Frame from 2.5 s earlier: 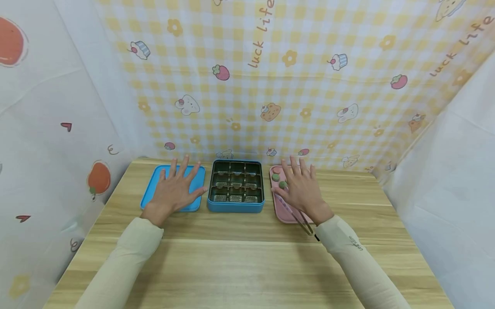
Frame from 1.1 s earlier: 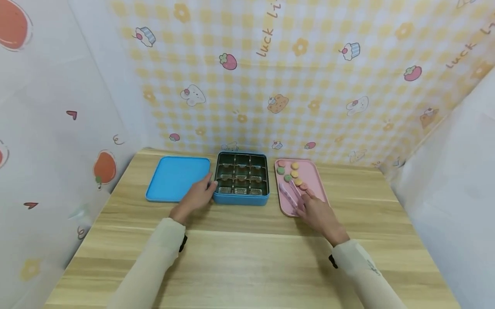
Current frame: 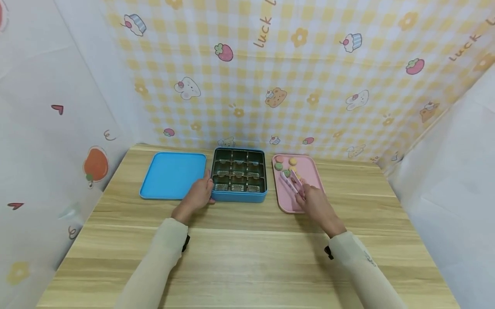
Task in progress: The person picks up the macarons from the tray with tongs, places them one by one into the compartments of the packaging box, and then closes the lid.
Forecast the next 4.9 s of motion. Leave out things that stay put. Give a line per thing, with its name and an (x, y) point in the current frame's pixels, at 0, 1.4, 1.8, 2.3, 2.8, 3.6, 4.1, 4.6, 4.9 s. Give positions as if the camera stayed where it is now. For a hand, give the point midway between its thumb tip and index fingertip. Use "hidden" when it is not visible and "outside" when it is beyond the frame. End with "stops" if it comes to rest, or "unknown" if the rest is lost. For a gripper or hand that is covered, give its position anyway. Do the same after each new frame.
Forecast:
pink tongs: (295, 184) (284, 168) (262, 160) (245, 160) (236, 161) (245, 158) (278, 158) (297, 166) (303, 168)
green macaron: (287, 173) (277, 158) (255, 152) (237, 153) (227, 155) (224, 160) stops
right hand: (298, 197) (287, 181) (267, 173) (251, 172) (241, 172) (252, 169) (283, 170) (301, 177) (307, 179)

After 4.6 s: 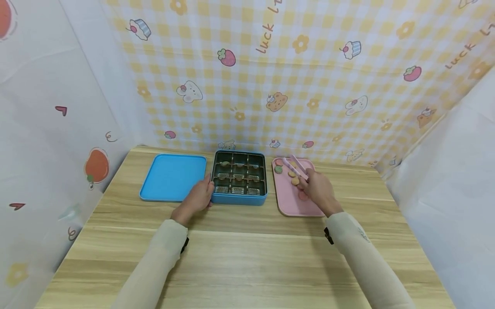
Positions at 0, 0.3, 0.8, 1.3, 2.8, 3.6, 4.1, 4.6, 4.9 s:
pink tongs: (297, 169) (302, 172) (303, 174) (300, 173) (291, 163) (276, 161) (265, 164) (256, 165) (254, 165)
yellow macaron: (292, 164) (292, 164) (292, 164) (292, 164) (282, 154) (267, 152) (256, 156) (247, 157) (245, 158)
right hand: (301, 180) (307, 183) (307, 185) (303, 184) (295, 175) (282, 173) (270, 175) (262, 177) (260, 176)

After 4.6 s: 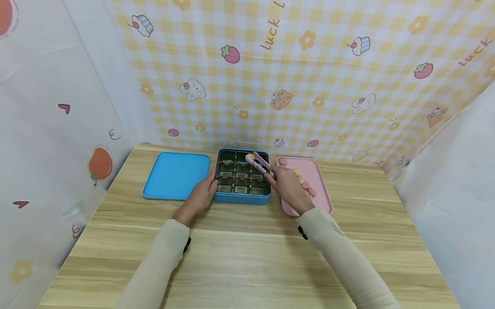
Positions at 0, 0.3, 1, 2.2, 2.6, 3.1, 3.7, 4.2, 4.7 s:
pink tongs: (260, 164) (257, 164) (257, 166) (280, 161) (290, 164) stops
yellow macaron: (251, 156) (248, 157) (246, 159) (242, 163) stops
right hand: (266, 176) (263, 176) (261, 176) (286, 175) (295, 177) stops

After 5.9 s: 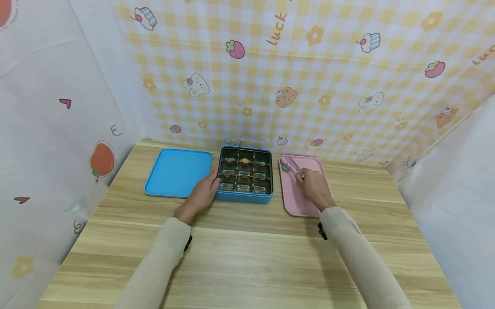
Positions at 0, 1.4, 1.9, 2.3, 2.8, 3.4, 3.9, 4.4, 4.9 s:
pink tongs: (293, 167) (289, 162) (282, 162) (276, 164) (273, 165) (274, 165) (290, 165) (298, 174) (296, 175)
pink macaron: (286, 159) (281, 155) (274, 154) (268, 157) (264, 158) (261, 162) stops
right hand: (298, 179) (295, 177) (289, 177) (283, 177) (281, 178) (283, 178) (297, 179) (303, 185) (303, 188)

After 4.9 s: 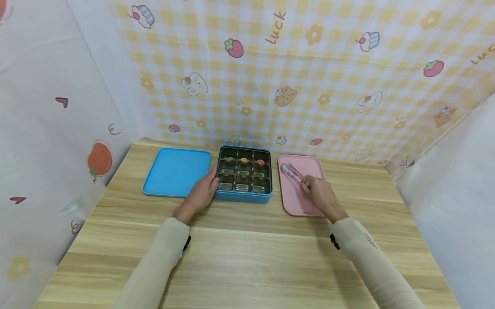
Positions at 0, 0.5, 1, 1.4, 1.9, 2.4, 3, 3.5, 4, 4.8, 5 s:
pink tongs: (295, 174) (294, 174) (293, 173) (293, 172) (292, 167) (283, 162) (268, 161) (256, 165) (247, 167) (241, 171) (240, 171)
green macaron: (287, 167) (287, 167) (285, 164) (285, 163) (284, 158) (275, 155) (259, 153) (245, 156) (235, 159) (230, 163) (229, 164)
right hand: (302, 187) (301, 188) (300, 187) (299, 186) (299, 182) (291, 178) (276, 177) (263, 179) (254, 174) (248, 180) (247, 182)

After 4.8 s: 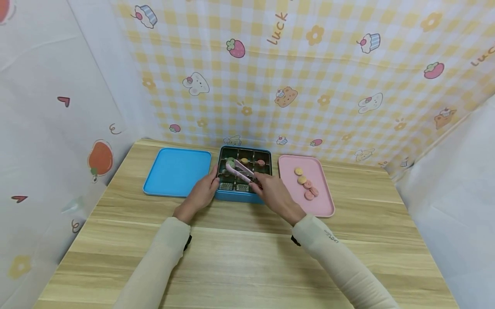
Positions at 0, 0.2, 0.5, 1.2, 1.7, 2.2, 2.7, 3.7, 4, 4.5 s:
pink tongs: (241, 171) (241, 171) (240, 171) (241, 172) (246, 169) (265, 164) (279, 168) (302, 174) (306, 177) (308, 177)
right hand: (248, 180) (247, 182) (247, 180) (247, 182) (252, 177) (272, 179) (284, 182) (308, 188) (312, 190) (314, 191)

